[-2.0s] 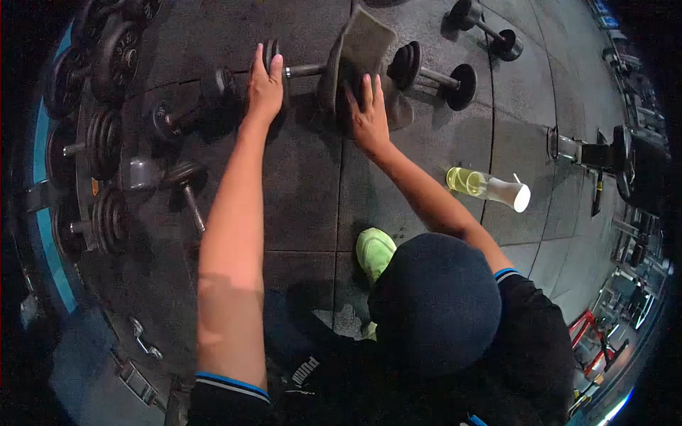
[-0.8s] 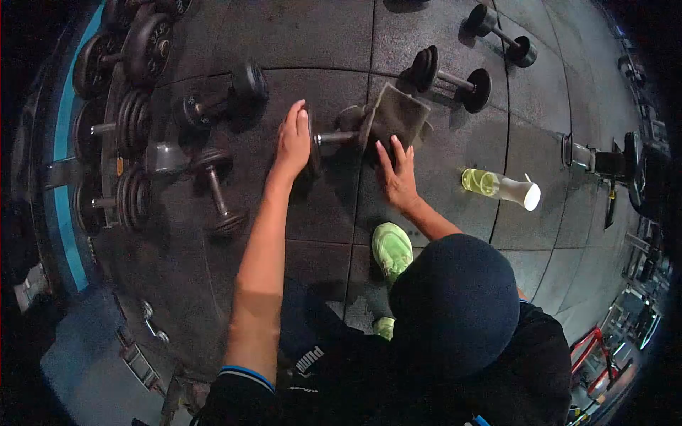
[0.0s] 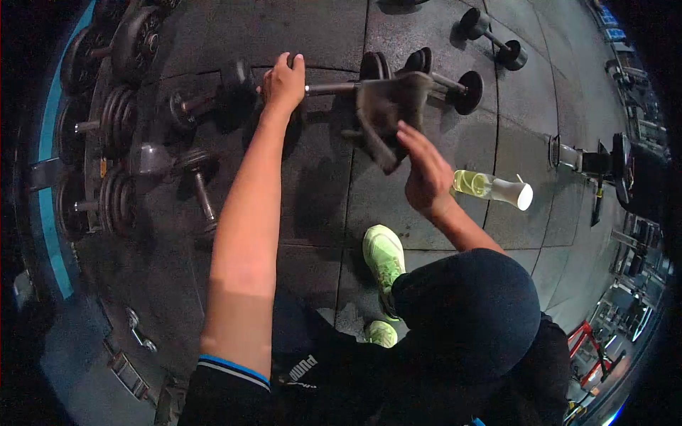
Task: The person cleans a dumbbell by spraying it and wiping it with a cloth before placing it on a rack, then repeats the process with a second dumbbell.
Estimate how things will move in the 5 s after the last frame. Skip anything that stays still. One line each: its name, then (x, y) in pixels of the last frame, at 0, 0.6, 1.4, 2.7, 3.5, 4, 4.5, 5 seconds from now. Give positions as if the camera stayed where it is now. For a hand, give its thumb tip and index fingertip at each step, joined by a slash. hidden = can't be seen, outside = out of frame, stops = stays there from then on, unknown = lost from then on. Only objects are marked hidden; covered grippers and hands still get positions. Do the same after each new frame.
large black plate dumbbell: (331, 88) (331, 86) (315, 138) (332, 118) (333, 153) (334, 130) (329, 147) (340, 201)
olive-grey cloth: (390, 115) (377, 93) (296, 102) (300, 136) (301, 160) (307, 150) (306, 154) (292, 186)
left hand: (301, 56)/(285, 55) (301, 54)/(290, 52) (306, 159)/(281, 133) (274, 154)/(261, 140) (257, 246)/(245, 235) (306, 188)/(306, 194) (304, 198)/(293, 209) (307, 235)/(296, 233)
right hand: (417, 152)/(402, 131) (389, 79)/(386, 50) (340, 123)/(326, 95) (270, 108)/(283, 87) (283, 143)/(284, 123) (262, 135)/(280, 115) (282, 143)/(280, 117) (273, 172)/(287, 164)

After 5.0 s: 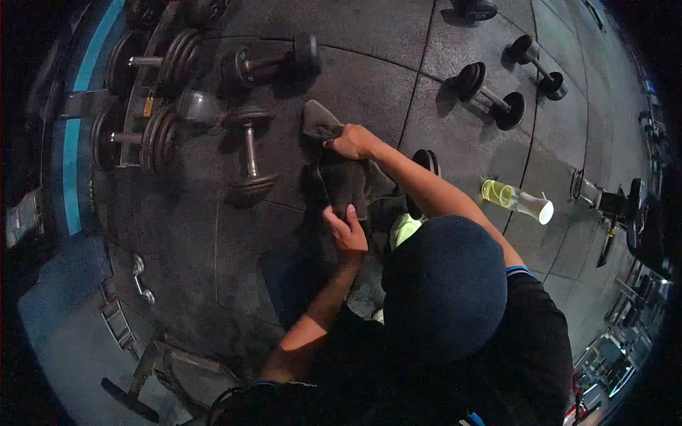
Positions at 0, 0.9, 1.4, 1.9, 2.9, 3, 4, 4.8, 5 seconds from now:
large black plate dumbbell: (384, 181) (384, 170) (383, 151) (394, 124) (397, 103) (395, 105) (386, 55) stops
olive-grey cloth: (339, 160) (342, 137) (369, 152) (366, 120) (366, 100) (366, 108) (452, 194) (480, 236) (486, 246)
left hand: (350, 205)/(338, 202) (371, 176)/(345, 154) (365, 145)/(350, 125) (371, 178)/(360, 157) (369, 185)/(357, 168) (356, 200)/(348, 180) (305, 265)/(300, 251) (346, 280)/(336, 263) (362, 254)/(353, 238)
right hand: (325, 142)/(337, 138) (342, 154)/(346, 143) (351, 125)/(354, 116) (346, 166)/(360, 127) (364, 140)/(354, 116) (369, 143)/(353, 119) (486, 248)/(482, 244) (523, 272)/(526, 264) (509, 268)/(513, 261)

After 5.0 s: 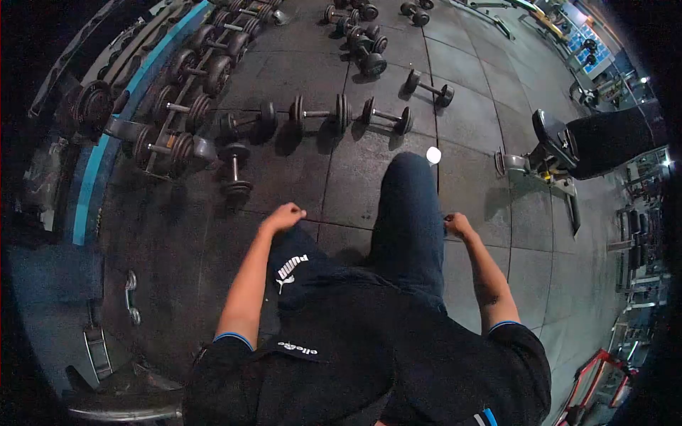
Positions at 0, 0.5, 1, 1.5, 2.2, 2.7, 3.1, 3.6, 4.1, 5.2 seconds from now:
large black plate dumbbell: (319, 114) (319, 114) (319, 114) (319, 114) (324, 102) (331, 128) (327, 125) (322, 119) (315, 112) (314, 119)
olive-grey cloth: (415, 217) (434, 232) (422, 240) (429, 237) hidden hidden hidden hidden hidden hidden
spray bottle with yellow liquid and white top: (432, 158) (432, 158) (432, 158) (432, 158) (432, 158) (432, 158) (432, 158) (432, 158) (432, 158) (385, 103)
left hand: (305, 213)/(300, 210) (245, 24)/(272, 28) (351, 88)/(345, 74) (360, 120)/(358, 110) (316, 84)/(315, 78) (298, 101)/(292, 100) (298, 122)/(291, 121) (319, 133)/(313, 130) (311, 112)/(301, 90) (311, 120)/(300, 99)
right hand: (442, 223)/(445, 219) (431, 235)/(437, 231) (425, 240)/(433, 232) (428, 222)/(433, 227) (311, 101)/(314, 99) (321, 131)/(314, 123) unknown

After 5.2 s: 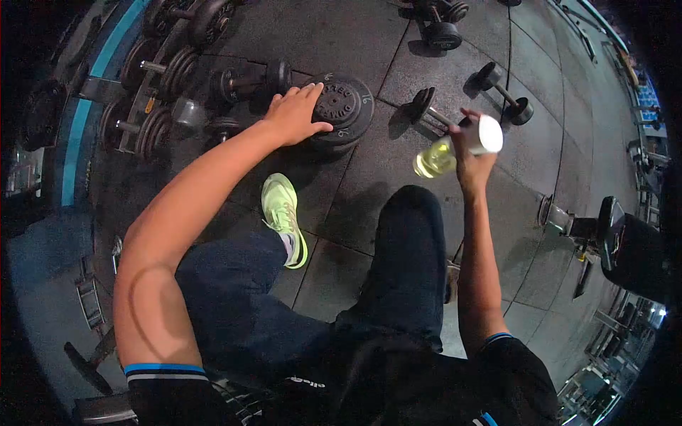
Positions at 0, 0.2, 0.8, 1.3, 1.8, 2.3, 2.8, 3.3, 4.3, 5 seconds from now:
olive-grey cloth: hidden hidden hidden hidden hidden hidden (455, 279) (455, 279) (459, 270) (459, 172)
spray bottle with yellow liquid and white top: (458, 148) (404, 152) (361, 180) (370, 172) (374, 171) (378, 161) (483, 183) (485, 195) (484, 200) (484, 200)
left hand: (328, 127)/(317, 83) (326, 127)/(314, 84) (322, 133)/(296, 93) (323, 134)/(295, 140) (301, 183)/(293, 168) (298, 204)/(287, 188) (305, 192)/(306, 170) (303, 188)/(304, 168) (303, 184)/(301, 177) (444, 200)/(447, 143)
right hand: (452, 128)/(467, 113) (385, 125)/(393, 110) (345, 150)/(358, 145) (355, 149)/(374, 128) (360, 148)/(372, 131) (368, 141)/(388, 119) (479, 164)/(498, 157) (491, 183)/(517, 178) (439, 285)/(439, 283) (490, 155)/(496, 145)

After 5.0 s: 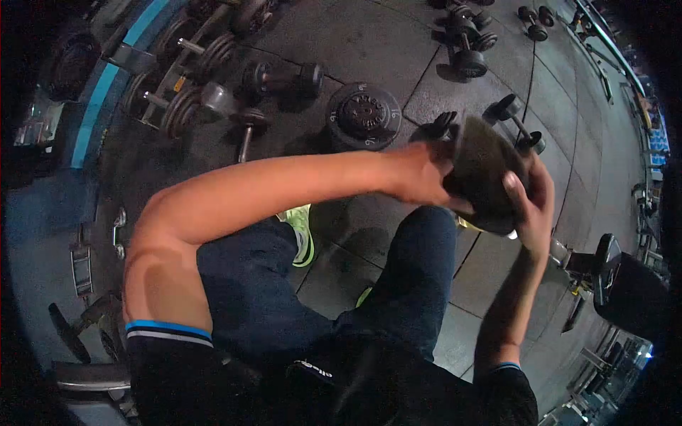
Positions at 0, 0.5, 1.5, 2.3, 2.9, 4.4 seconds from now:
olive-grey cloth: (486, 176) (407, 122) (377, 121) (367, 116) (425, 130) (379, 105)
left hand: (458, 211)/(466, 161) (424, 93)/(426, 88) (332, 104)/(322, 87) (336, 134)/(334, 99) (340, 147)/(340, 95) (339, 142)/(336, 98)
right hand: (504, 175)/(510, 168) (450, 107)/(442, 102) (348, 112)/(385, 81) (358, 137)/(373, 105) (443, 116)/(437, 103) (363, 90)/(352, 80)

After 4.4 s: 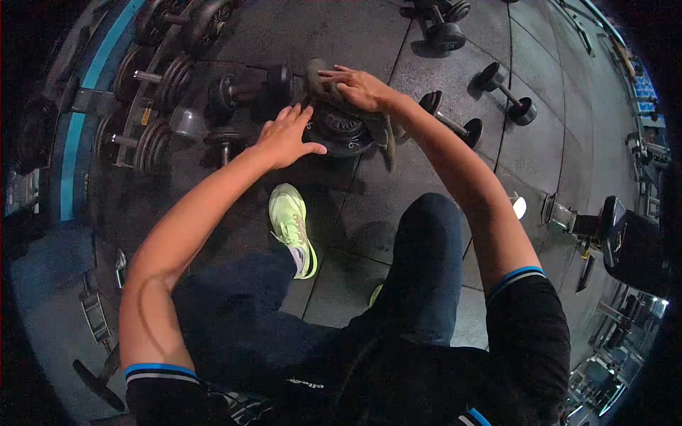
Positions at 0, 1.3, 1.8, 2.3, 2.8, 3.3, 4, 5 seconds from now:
olive-grey cloth: (357, 104) (341, 114) (345, 127) (348, 115) (343, 128) (341, 128) (357, 138) (365, 138)
left hand: (320, 151)/(308, 103) (315, 149)/(301, 111) (306, 137)/(301, 105) (303, 92)/(318, 101) (291, 82)/(307, 102) (299, 90)/(301, 100) (329, 147)/(306, 102) (325, 143)/(325, 95)
right hand: (337, 88)/(323, 79) (360, 156)/(341, 127) (309, 136)/(321, 97) (335, 176)/(318, 141) (317, 161)/(308, 124) (307, 123)/(308, 100) (370, 185)/(352, 161) (357, 139)/(377, 103)

